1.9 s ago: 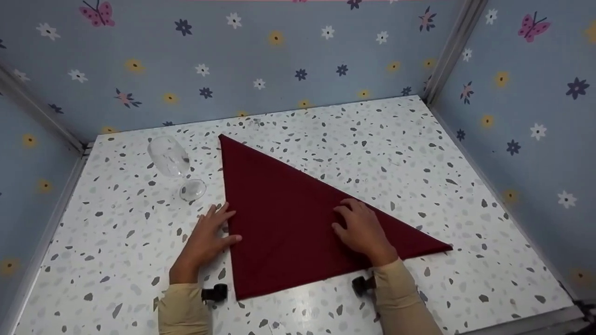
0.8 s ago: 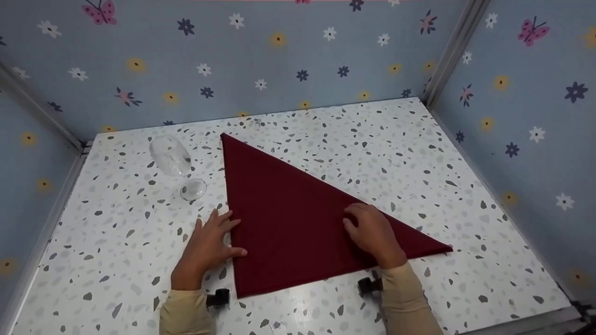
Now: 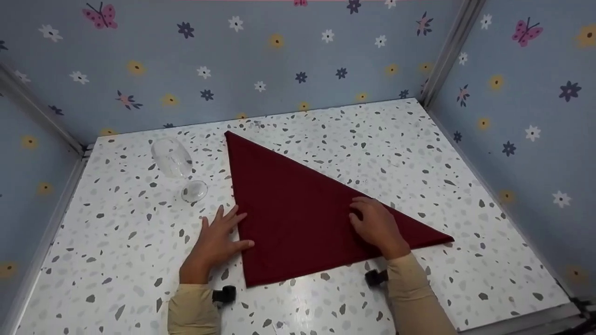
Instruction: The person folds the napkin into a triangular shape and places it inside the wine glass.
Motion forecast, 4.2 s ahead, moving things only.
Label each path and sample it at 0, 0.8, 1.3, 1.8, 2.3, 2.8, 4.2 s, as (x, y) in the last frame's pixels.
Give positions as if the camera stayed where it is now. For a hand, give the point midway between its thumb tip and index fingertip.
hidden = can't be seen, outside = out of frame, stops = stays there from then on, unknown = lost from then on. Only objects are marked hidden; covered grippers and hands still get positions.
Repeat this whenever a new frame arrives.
dark red cloth napkin: (302, 221) (307, 213) (308, 212) (310, 210) (311, 204) (313, 203) (312, 196)
left hand: (243, 223) (250, 220) (248, 216) (250, 217) (254, 222) (260, 227) (266, 231)

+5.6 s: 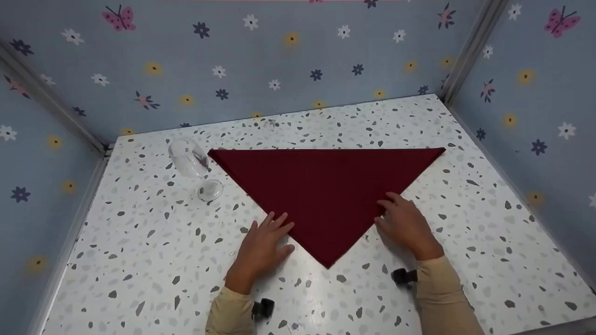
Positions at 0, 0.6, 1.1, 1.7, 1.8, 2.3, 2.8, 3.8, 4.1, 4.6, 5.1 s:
dark red cloth napkin: (326, 189) (326, 189) (326, 188) (327, 186) (327, 186) (327, 188) (330, 185) (334, 180) stops
left hand: (287, 229) (285, 229) (286, 230) (287, 227) (287, 228) (281, 221) (285, 216) (296, 215) (300, 216) (301, 221) (308, 224)
right hand: (371, 205) (363, 213) (364, 212) (363, 205) (364, 206) (360, 208) (365, 205) (373, 199) (372, 200) (369, 208) (362, 217)

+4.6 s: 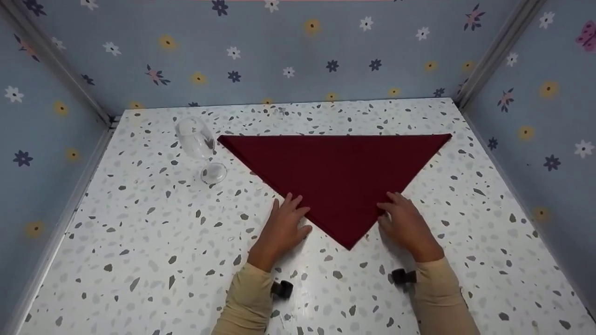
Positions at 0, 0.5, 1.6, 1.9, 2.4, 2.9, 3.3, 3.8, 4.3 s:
left hand: (303, 213) (310, 217) (309, 221) (315, 222) (319, 222) (319, 220) (319, 215) stops
right hand: (372, 207) (364, 215) (355, 225) (354, 222) (353, 213) stops

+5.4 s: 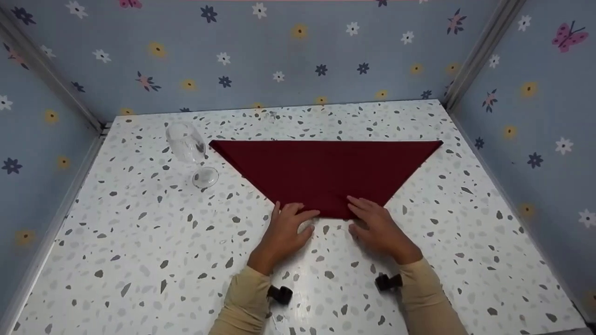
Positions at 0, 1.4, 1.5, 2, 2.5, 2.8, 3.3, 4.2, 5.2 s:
left hand: (309, 215) (300, 211) (298, 210) (294, 209) stops
right hand: (343, 210) (358, 208) (358, 208) (357, 209) (357, 207) (357, 206) (361, 206) (361, 206) (355, 208)

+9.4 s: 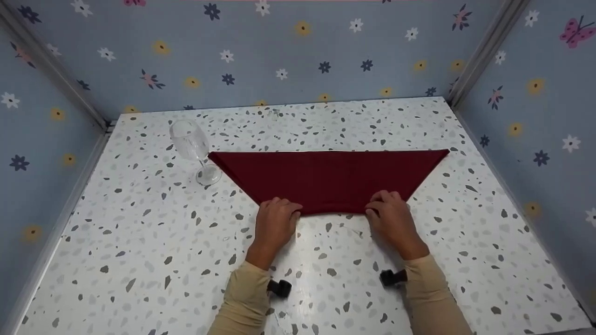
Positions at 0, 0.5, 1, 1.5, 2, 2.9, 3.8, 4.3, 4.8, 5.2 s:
right hand: (359, 205) (363, 204) (361, 206) (367, 201) (366, 203) (364, 203) (370, 203) (367, 204) (370, 202) (372, 199)

